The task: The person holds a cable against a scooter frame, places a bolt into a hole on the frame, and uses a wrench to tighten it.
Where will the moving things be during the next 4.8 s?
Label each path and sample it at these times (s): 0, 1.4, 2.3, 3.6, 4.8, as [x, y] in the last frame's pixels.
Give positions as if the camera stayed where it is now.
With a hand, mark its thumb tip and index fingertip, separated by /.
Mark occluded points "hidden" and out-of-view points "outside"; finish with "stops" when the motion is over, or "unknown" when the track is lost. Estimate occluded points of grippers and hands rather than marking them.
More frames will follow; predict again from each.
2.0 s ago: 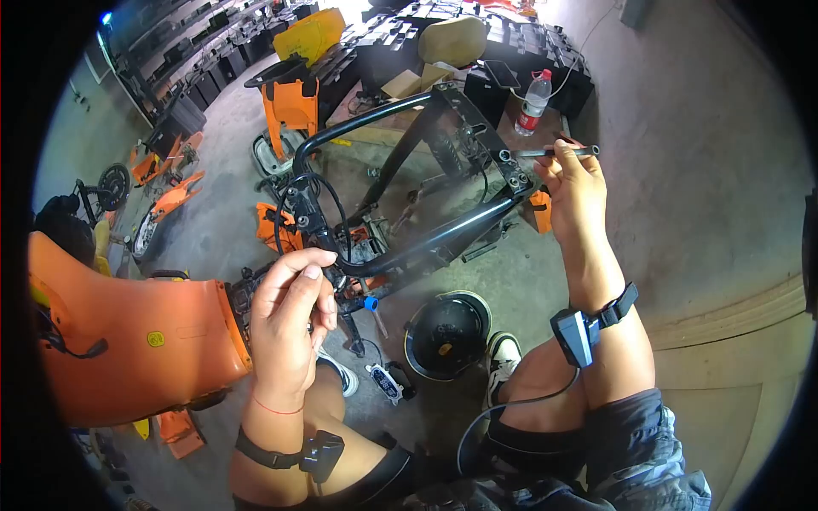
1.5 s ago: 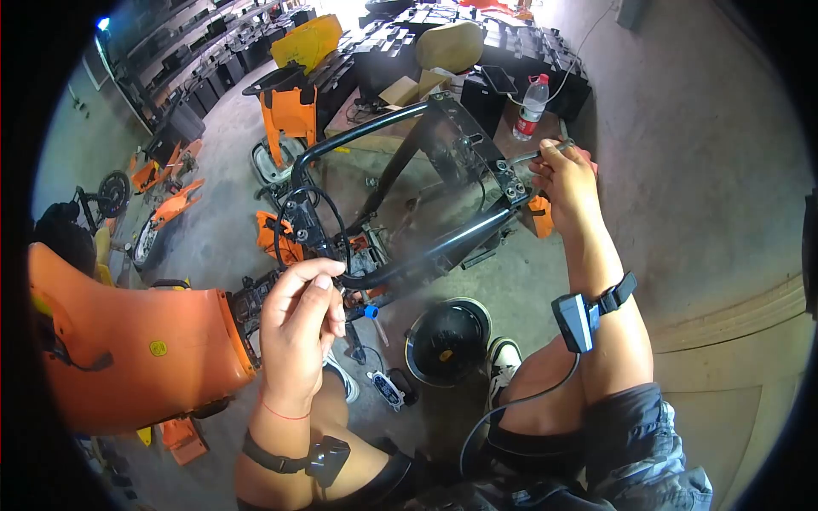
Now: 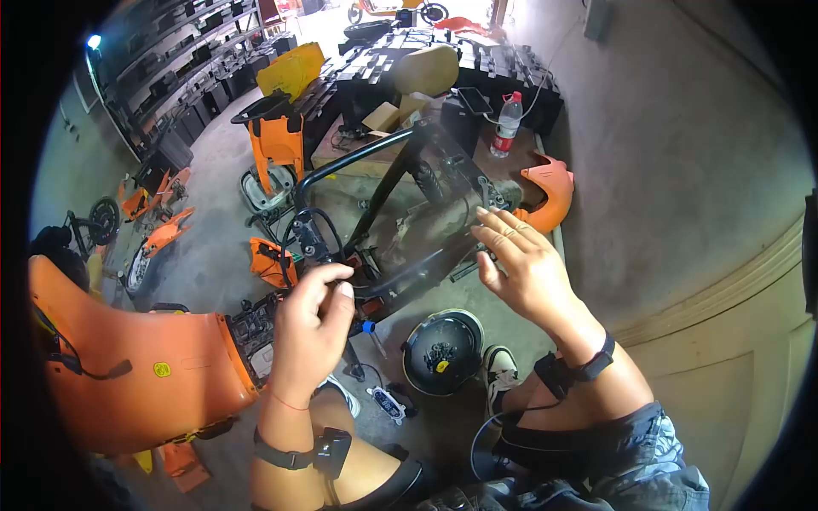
L-shaped metal socket wrench: [486, 211] [517, 163] [524, 211] [521, 179] [530, 180]
left hand: [346, 288]/[347, 274] [369, 319]/[362, 279] [371, 311]/[368, 278] [374, 315]/[364, 280] [372, 321]/[363, 275]
right hand: [483, 253]/[479, 231] [554, 144]/[544, 138] [524, 226]/[533, 220] [554, 171]/[546, 167] [554, 174]/[555, 169]

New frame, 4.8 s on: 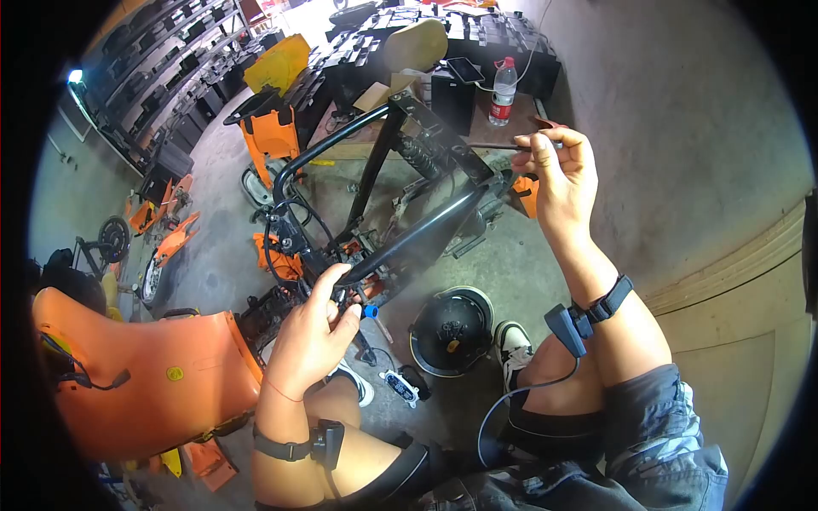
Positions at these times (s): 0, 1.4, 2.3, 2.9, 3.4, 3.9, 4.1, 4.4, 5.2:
L-shaped metal socket wrench: [511, 147] [483, 189] [492, 131] [467, 124] [483, 115] [509, 136] [512, 159] [481, 190] [464, 182]
right hand: [537, 137]/[540, 131] [481, 227]/[491, 207] [504, 102]/[495, 108] [461, 87]/[451, 90] [482, 97]/[470, 97] [520, 127]/[522, 131] [508, 169]/[522, 164] [472, 216]/[480, 196] [454, 208]/[463, 192]

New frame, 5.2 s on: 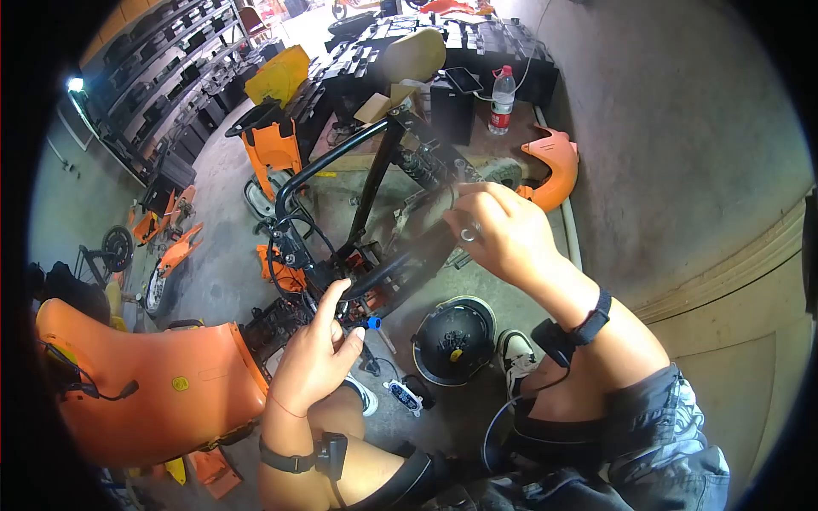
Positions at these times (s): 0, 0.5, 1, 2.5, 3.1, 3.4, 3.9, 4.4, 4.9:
L-shaped metal socket wrench: [461, 198] [498, 204] [513, 173] hidden [514, 182] [502, 152] [437, 111] [462, 145] [494, 194]
right hand: [453, 224]/[461, 208] [483, 208]/[494, 197] [521, 175]/[529, 164] [373, 229]/[396, 201] [525, 179]/[521, 152] [522, 135]/[522, 131] [419, 116]/[433, 84] [377, 215]/[385, 202] [507, 222]/[497, 195]

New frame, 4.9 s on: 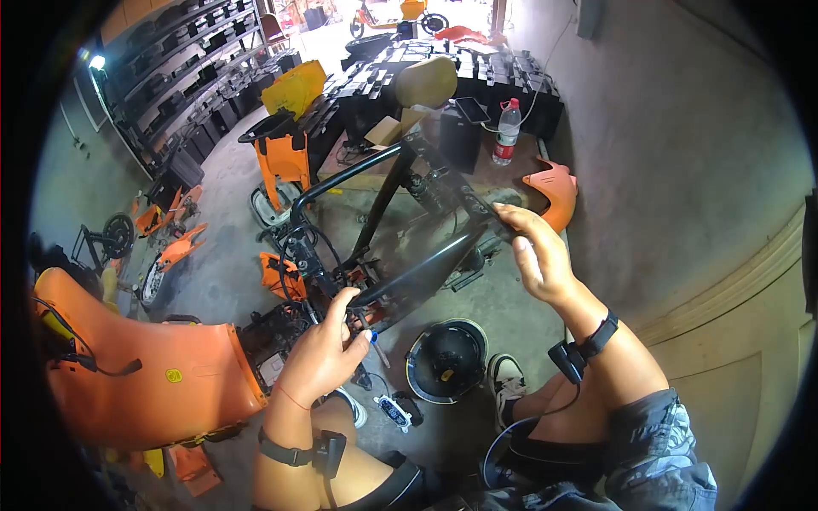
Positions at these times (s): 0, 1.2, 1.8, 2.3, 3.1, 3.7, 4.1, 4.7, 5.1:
L-shaped metal socket wrench: [496, 220] [432, 151] [472, 183] [507, 214] [485, 164] [446, 146] [466, 166] [500, 202] [520, 189]
right hand: [506, 246]/[498, 221] [432, 151]/[432, 133] [426, 260]/[431, 240] [514, 229]/[512, 213] [486, 146]/[503, 130] [448, 163]/[451, 144] [443, 202]/[433, 183] [498, 209]/[487, 191] [507, 182]/[491, 175]

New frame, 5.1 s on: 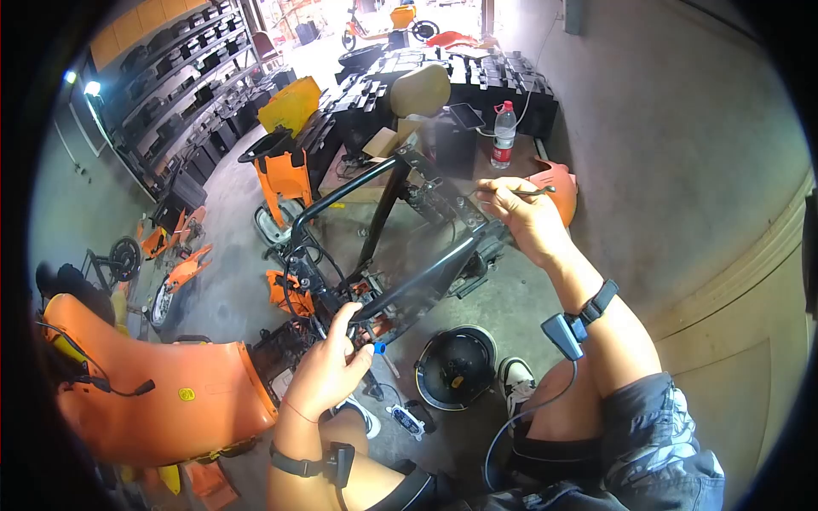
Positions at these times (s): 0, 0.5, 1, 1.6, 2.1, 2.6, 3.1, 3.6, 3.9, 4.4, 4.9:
L-shaped metal socket wrench: [514, 194] [483, 236] [501, 190] [422, 166] [456, 195] [494, 231] [490, 188] [448, 152] [415, 174] [488, 189] [470, 189]
right hand: [499, 189]/[484, 183] [467, 243]/[465, 222] [497, 183]/[497, 173] [432, 178]/[432, 161] [436, 224]/[426, 208] [481, 237]/[471, 219] [493, 180]/[481, 177] [449, 168]/[452, 149] [437, 194]/[427, 171] [486, 200]/[487, 190] [453, 206]/[471, 190]

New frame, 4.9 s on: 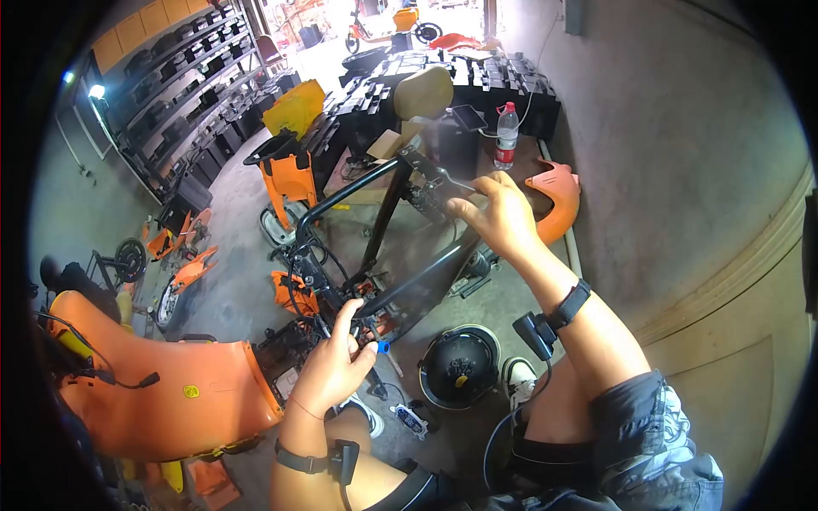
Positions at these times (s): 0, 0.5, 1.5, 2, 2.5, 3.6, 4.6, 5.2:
L-shaped metal socket wrench: [470, 188] [462, 195] [459, 196] stops

